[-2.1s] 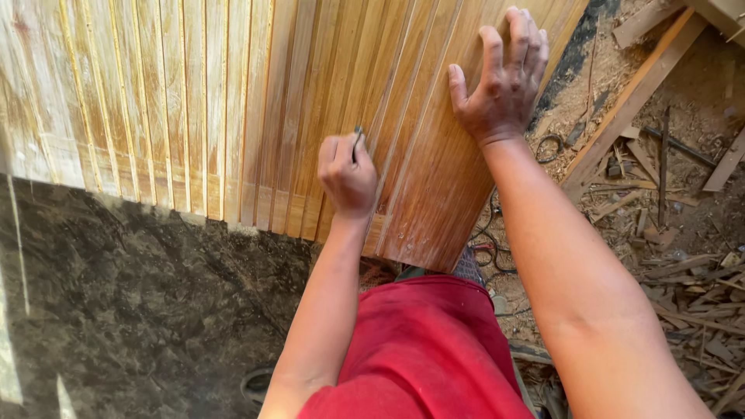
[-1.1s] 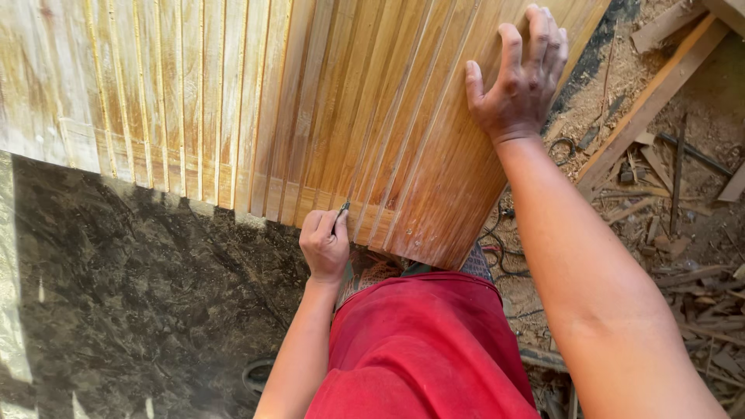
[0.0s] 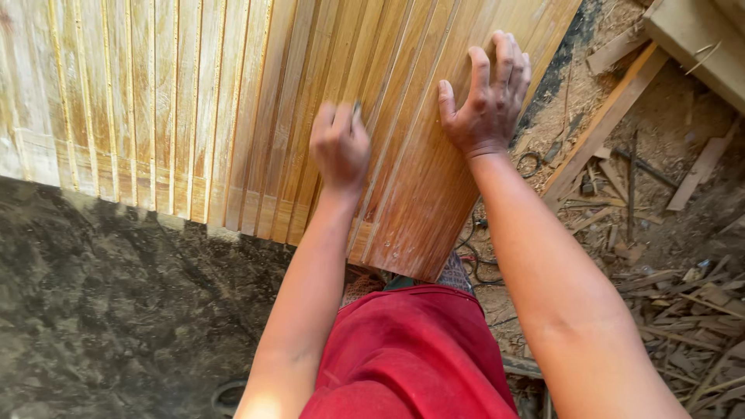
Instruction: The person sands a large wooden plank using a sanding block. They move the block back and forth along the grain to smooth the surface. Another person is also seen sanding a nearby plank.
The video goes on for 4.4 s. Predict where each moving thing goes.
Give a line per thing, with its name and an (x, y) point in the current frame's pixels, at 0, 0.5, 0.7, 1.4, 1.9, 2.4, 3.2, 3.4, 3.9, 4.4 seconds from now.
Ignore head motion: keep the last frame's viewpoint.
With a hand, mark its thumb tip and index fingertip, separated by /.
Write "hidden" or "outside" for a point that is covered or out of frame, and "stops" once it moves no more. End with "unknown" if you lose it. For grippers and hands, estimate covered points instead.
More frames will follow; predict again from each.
small folded piece of dark sandpaper: (355, 114) (350, 143) (365, 88) (352, 126) (343, 154) outside (357, 107) outside outside outside
left hand: (354, 114)/(351, 116) (350, 139)/(347, 148) (366, 84)/(360, 89) (349, 247)/(337, 263) (346, 249)/(334, 264) (349, 247)/(348, 259) (352, 252)/(346, 257) (352, 250)/(354, 253) (363, 250)/(355, 259) unknown
right hand: (446, 83)/(475, 52) (447, 84)/(477, 50) (446, 83)/(477, 47) (423, 119)/(435, 68) (346, 151)/(336, 154) outside (363, 123)/(353, 127) outside outside outside

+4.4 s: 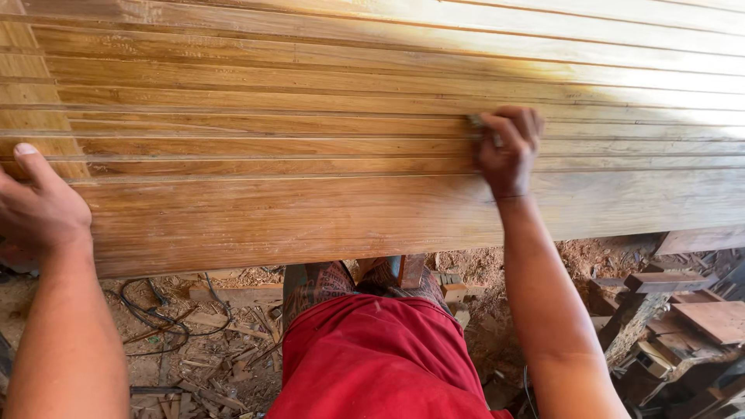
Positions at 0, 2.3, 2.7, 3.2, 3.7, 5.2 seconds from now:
small folded piece of dark sandpaper: (481, 120) (634, 123) (560, 120) (576, 123) (667, 141) (421, 143)
right hand: (468, 121)/(464, 118) (621, 117)/(614, 119) (558, 132)/(559, 125) (578, 133)/(579, 121) (660, 140)/(657, 139) (420, 146)/(420, 147)

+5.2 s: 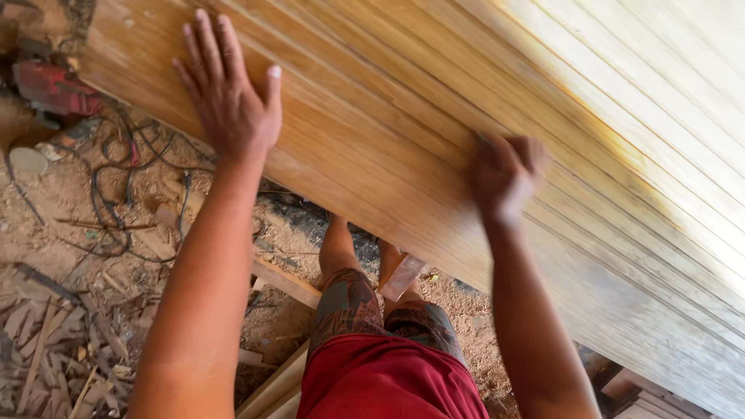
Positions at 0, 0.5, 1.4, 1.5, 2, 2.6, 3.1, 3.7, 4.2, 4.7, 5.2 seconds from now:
small folded piece of dark sandpaper: (487, 140) (540, 169) (645, 134) (627, 113) (626, 116) (642, 118) (492, 13) outside outside outside outside
left hand: (275, 64)/(217, 23) (271, 60)/(216, 14) (278, 58)/(222, 5) (276, 58)/(220, 7) (274, 54)/(220, 1) (272, 51)/(216, 4) (265, 54)/(212, 8) (263, 55)/(207, 2) (259, 52)/(205, 0) (260, 49)/outside (266, 52)/(214, 4)
right hand: (484, 141)/(484, 140) (540, 175)/(538, 167) (650, 130)/(652, 124) (626, 109)/(631, 101) (618, 110)/(621, 98) (633, 111)/(636, 100) (498, 21)/(495, 4) outside outside outside outside

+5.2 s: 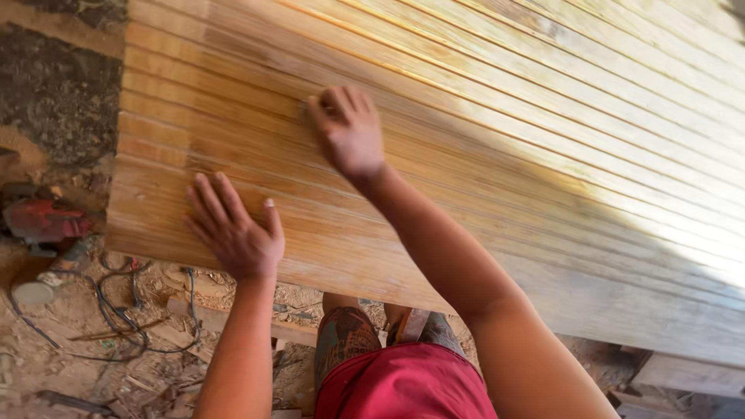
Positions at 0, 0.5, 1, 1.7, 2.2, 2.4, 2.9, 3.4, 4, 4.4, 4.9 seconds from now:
small folded piece of dark sandpaper: (311, 108) (448, 154) (375, 132) (225, 81) (164, 67) (144, 51) (428, 151) (480, 168) (482, 167) (507, 175) (514, 180)
left hand: (266, 197)/(215, 173) (263, 193)/(211, 169) (261, 199)/(210, 175) (259, 200)/(206, 176) (260, 202)/(210, 177) (263, 199)/(214, 175) (263, 198)/(212, 174) (473, 184)/(491, 161) (511, 181)/(511, 181) (535, 187)/(537, 189) (549, 190)/(547, 195)
right hand: (326, 118)/(316, 100) (443, 154)/(438, 143) (364, 127)/(361, 123) (226, 90)/(212, 80) (157, 66)/(144, 56) (168, 68)/(154, 51) (433, 155)/(431, 140) (582, 243)/(616, 245) (579, 252)/(615, 253) stops

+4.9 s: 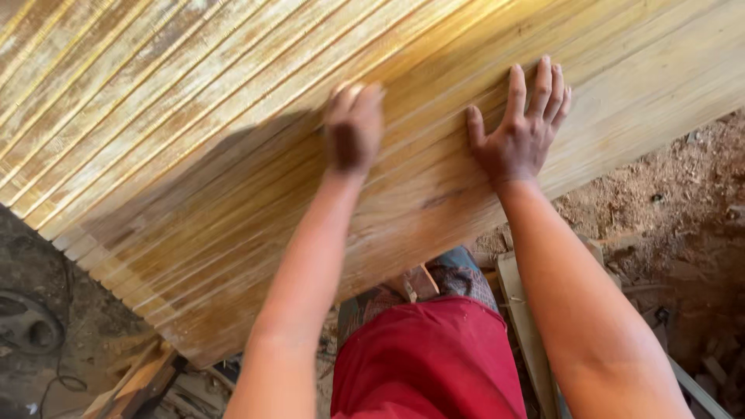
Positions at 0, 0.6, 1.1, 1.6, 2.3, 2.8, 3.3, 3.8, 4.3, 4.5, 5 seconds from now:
small folded piece of dark sandpaper: (326, 125) (364, 96) (381, 86) (574, 118) (486, 26) (463, 53) (486, 35) outside outside (512, 18) outside
left hand: (375, 91)/(377, 97) (413, 63)/(413, 71) (428, 50)/(430, 49) (570, 107)/(580, 101) (485, 22)/(485, 26) (464, 46)/(463, 47) (491, 31)/(490, 34) outside outside (517, 23)/(514, 21) outside
right hand: (475, 99)/(522, 61) (477, 104)/(524, 63) (471, 103)/(520, 62) (633, 178)/(703, 170) (481, 108)/(529, 66) (487, 114)/(531, 71) (623, 66)/(679, 19) (661, 35)/outside (664, 42)/outside (669, 40)/outside (672, 38)/outside

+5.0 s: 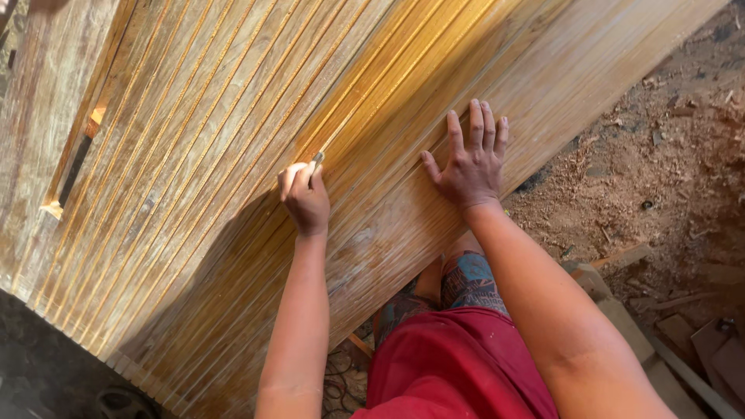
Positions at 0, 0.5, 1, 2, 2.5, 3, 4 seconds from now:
small folded piece of dark sandpaper: (317, 161) (336, 144) (378, 76) (375, 88) (361, 108) (379, 83) outside
left hand: (321, 158)/(320, 157) (334, 139)/(334, 139) (372, 95)/(372, 95) (374, 83)/(369, 88) (366, 96)/(366, 98) (380, 84)/(379, 87) outside
right hand: (424, 154)/(452, 114) (424, 154)/(454, 112) (421, 156)/(450, 116) (426, 154)/(456, 112) (430, 149)/(459, 106) (444, 148)/(467, 105) outside

